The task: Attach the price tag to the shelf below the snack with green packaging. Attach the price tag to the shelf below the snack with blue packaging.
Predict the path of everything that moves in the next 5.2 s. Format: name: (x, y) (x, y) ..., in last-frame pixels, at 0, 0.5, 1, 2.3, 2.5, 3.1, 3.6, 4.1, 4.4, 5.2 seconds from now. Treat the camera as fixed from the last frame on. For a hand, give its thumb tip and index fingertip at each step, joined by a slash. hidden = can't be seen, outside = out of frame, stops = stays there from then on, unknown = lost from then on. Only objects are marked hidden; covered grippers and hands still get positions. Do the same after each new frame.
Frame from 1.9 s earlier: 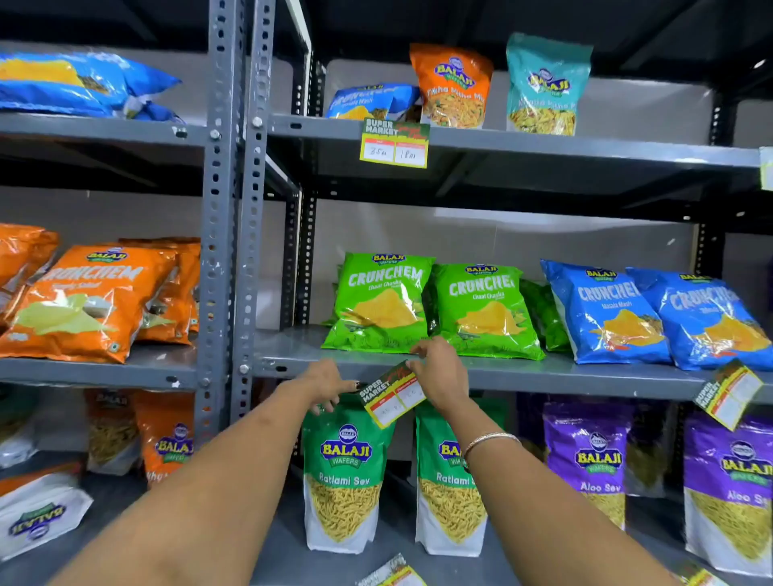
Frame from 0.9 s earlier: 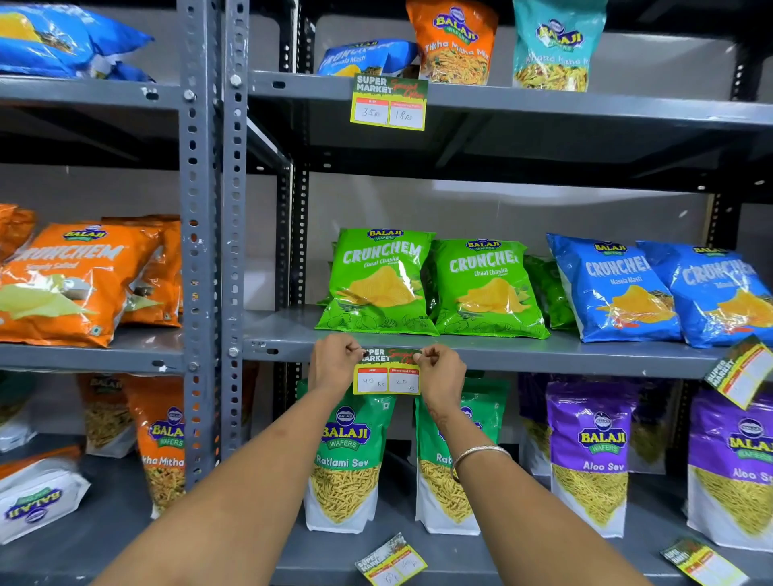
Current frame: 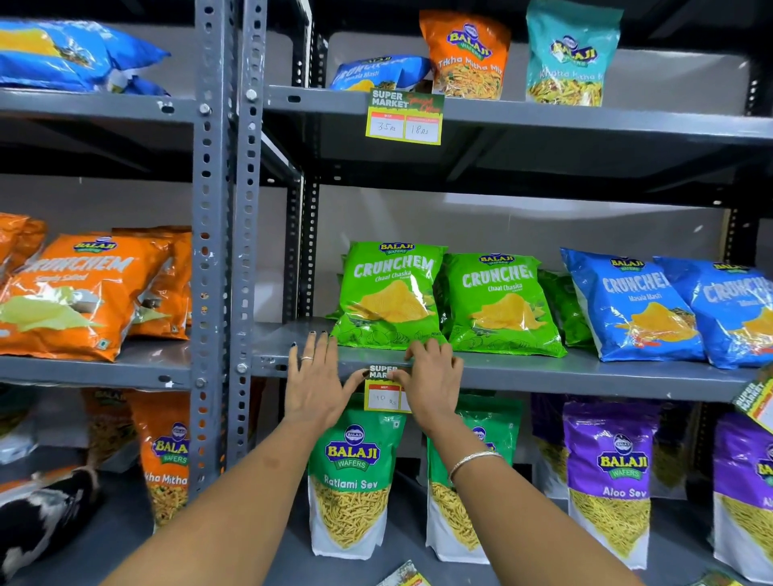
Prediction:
yellow and green price tag: (391, 389) (399, 389) (396, 390) hidden hidden hidden hidden (471, 399) stops
yellow and green price tag: (758, 400) (758, 400) (758, 400) outside outside outside outside (772, 411) outside outside
left hand: (368, 362)/(331, 336) (363, 366)/(334, 356) (362, 367)/(333, 357) (727, 412)/(749, 415) (735, 391)/(755, 402) (747, 394)/(768, 408) (752, 385)/(730, 391) (725, 385)/(660, 364) (726, 386)/(660, 366) (739, 439)/(701, 396)
right hand: (389, 367)/(410, 353) (402, 374)/(409, 359) (398, 378)/(410, 358) outside outside outside (772, 387)/outside (753, 392)/(738, 366) (765, 394)/(741, 370) outside

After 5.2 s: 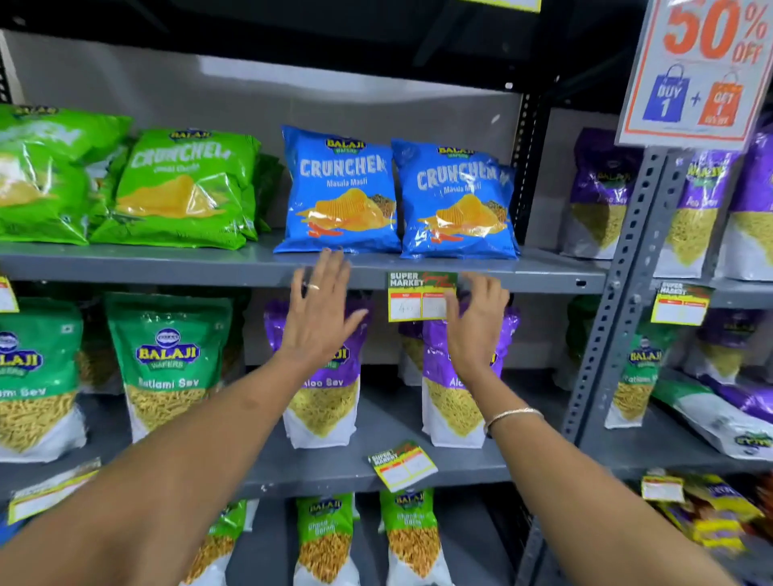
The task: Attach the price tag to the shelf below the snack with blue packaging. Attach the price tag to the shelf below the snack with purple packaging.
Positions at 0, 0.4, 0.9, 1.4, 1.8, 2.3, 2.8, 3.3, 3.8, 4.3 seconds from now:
yellow and green price tag: (402, 465) (402, 465) (404, 466) (418, 491) (419, 505) (417, 492) (414, 488) (409, 482) (408, 482) (417, 481)
left hand: (366, 322)/(352, 282) (376, 440)/(364, 442) (369, 460)/(369, 461) (377, 494)/(384, 493) (374, 507)/(371, 513) (386, 484)/(386, 492) (387, 479)/(380, 491) (397, 497)/(372, 439) (389, 475)/(370, 438) (390, 473)/(370, 437)
right hand: (454, 302)/(466, 290) (432, 439)/(431, 451) (417, 464)/(428, 458) (429, 500)/(431, 491) (432, 508)/(437, 501) (432, 481)/(436, 486) (430, 474)/(438, 477) (411, 473)/(411, 452) (406, 471)/(411, 440) (421, 470)/(413, 442)

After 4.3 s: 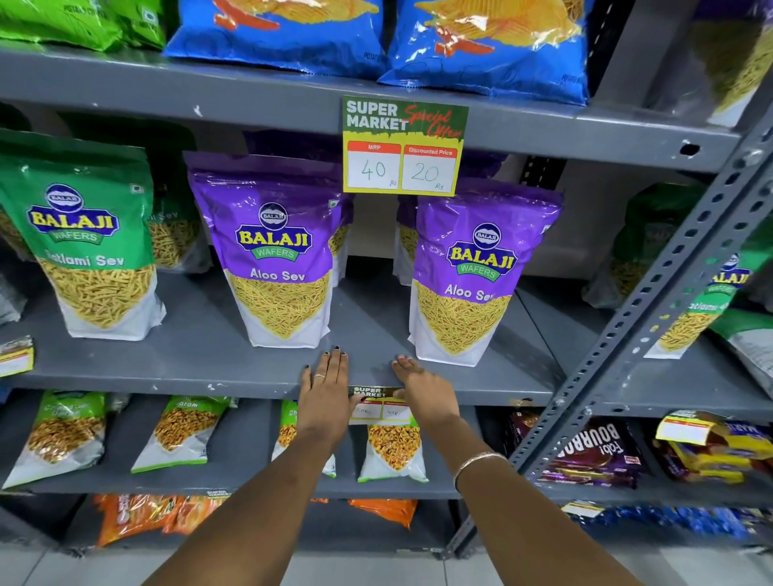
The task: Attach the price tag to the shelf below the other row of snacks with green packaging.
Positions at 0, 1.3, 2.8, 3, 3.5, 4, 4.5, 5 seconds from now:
yellow and green price tag: (380, 406) (219, 406) stops
yellow and green price tag: (16, 356) outside outside outside outside outside outside outside
right hand: (397, 386)/(393, 354) (6, 352)/(5, 357) outside outside outside outside outside outside

